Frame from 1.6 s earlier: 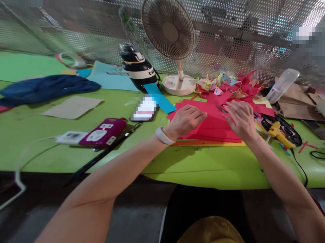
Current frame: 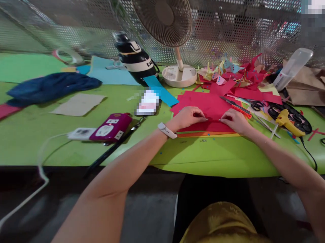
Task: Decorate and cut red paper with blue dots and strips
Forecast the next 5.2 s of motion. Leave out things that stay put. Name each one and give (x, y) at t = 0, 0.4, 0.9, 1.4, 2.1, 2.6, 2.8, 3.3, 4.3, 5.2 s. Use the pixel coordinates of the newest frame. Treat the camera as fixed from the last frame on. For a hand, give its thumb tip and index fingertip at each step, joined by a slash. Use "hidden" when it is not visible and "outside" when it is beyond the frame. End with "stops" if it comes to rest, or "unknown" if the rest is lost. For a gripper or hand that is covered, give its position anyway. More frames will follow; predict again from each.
left hand: (209, 119)/(205, 120) (208, 119)/(203, 121) (193, 114)/(187, 117) (220, 143)/(221, 120) (221, 141)/(219, 120) (220, 141)/(219, 121) (219, 142)/(217, 122) (222, 142)/(219, 122) (224, 150)/(220, 125) (227, 145)/(220, 122)
right hand: (220, 120)/(221, 121) (223, 119)/(224, 121) (224, 119)/(225, 121) (224, 120)/(224, 122) (225, 119)/(227, 122) (235, 109)/(235, 112) (216, 126)/(216, 119) (216, 138)/(218, 121) (218, 137)/(218, 123) (232, 131)/(235, 120)

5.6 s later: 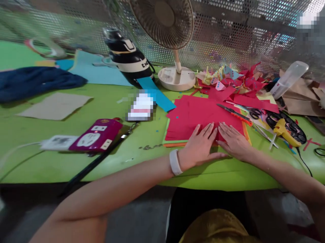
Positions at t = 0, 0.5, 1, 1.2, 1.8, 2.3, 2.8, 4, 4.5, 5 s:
left hand: (227, 156)/(217, 129) (228, 155)/(214, 128) (219, 154)/(199, 128) (218, 153)/(198, 129) (207, 127)/(206, 121) (208, 125)/(204, 126) (206, 126)/(200, 128) (210, 130)/(208, 131) (212, 129)/(208, 129) (206, 124)/(202, 125)
right hand: (217, 140)/(217, 127) (216, 142)/(216, 128) (217, 140)/(217, 127) (221, 139)/(223, 127) (228, 127)/(226, 124) (228, 127)/(230, 128) (227, 128)/(230, 130) (223, 131)/(223, 127) (222, 129)/(222, 130) (223, 126)/(225, 128)

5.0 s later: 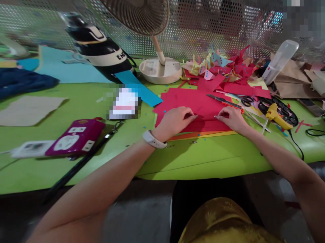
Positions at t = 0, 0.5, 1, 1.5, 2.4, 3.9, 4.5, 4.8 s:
red paper sheet: (203, 111) (201, 111) (202, 111) (202, 113) (201, 113) (202, 109) (209, 114) (208, 116)
left hand: (197, 116)/(193, 118) (215, 135)/(209, 118) (217, 141)/(209, 118) (216, 142)/(208, 119) (211, 141)/(199, 118) (210, 118)/(202, 126) (211, 119)/(210, 121) (209, 116)/(206, 118)
right hand: (215, 117)/(218, 118) (216, 117)/(219, 118) (217, 116)/(220, 119) (220, 115)/(220, 113) (211, 133)/(217, 118) (215, 115)/(216, 117) (212, 120)/(213, 117) (217, 117)/(216, 112)

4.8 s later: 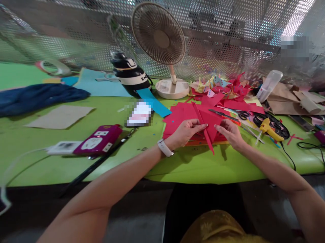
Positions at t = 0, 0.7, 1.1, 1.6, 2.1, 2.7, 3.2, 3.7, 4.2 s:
red paper sheet: (209, 126) (214, 133) (212, 131) (212, 130) (213, 132) (208, 126) stops
left hand: (209, 126)/(206, 128) (209, 128)/(205, 132) (210, 130)/(206, 133) (211, 129)/(209, 135) (212, 134)/(216, 135) (206, 124)/(205, 128) (207, 126)/(205, 131) stops
right hand: (216, 127)/(215, 123) (212, 145)/(203, 143) (212, 144)/(203, 144) (210, 137)/(208, 136) (210, 135)/(211, 133) (212, 131)/(214, 126) (213, 130)/(213, 128) stops

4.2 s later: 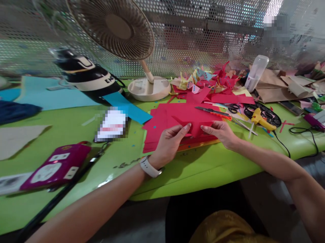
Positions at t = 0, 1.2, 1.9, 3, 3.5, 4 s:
red paper sheet: (196, 130) (195, 131) (195, 129) (198, 123) stops
left hand: (191, 126)/(192, 132) (194, 127)/(194, 131) (193, 127)/(192, 131) (194, 129)/(190, 134) (195, 131)/(194, 125) (186, 122)/(195, 122)
right hand: (201, 129)/(202, 131) (198, 130)/(199, 137) (197, 135)/(202, 142) (211, 114)/(209, 124) (204, 126)/(206, 135) (205, 122)/(215, 132)

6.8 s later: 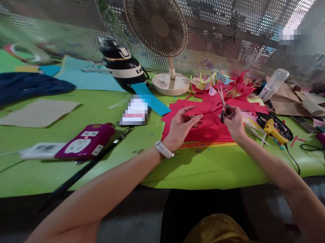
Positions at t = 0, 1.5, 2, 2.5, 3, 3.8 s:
red paper sheet: (207, 116) (201, 117) stops
black-handled scissors: (224, 107) (215, 132) stops
left hand: (203, 116)/(199, 111) (201, 115)/(199, 120) stops
right hand: (218, 114)/(226, 109) (210, 140)/(217, 141) stops

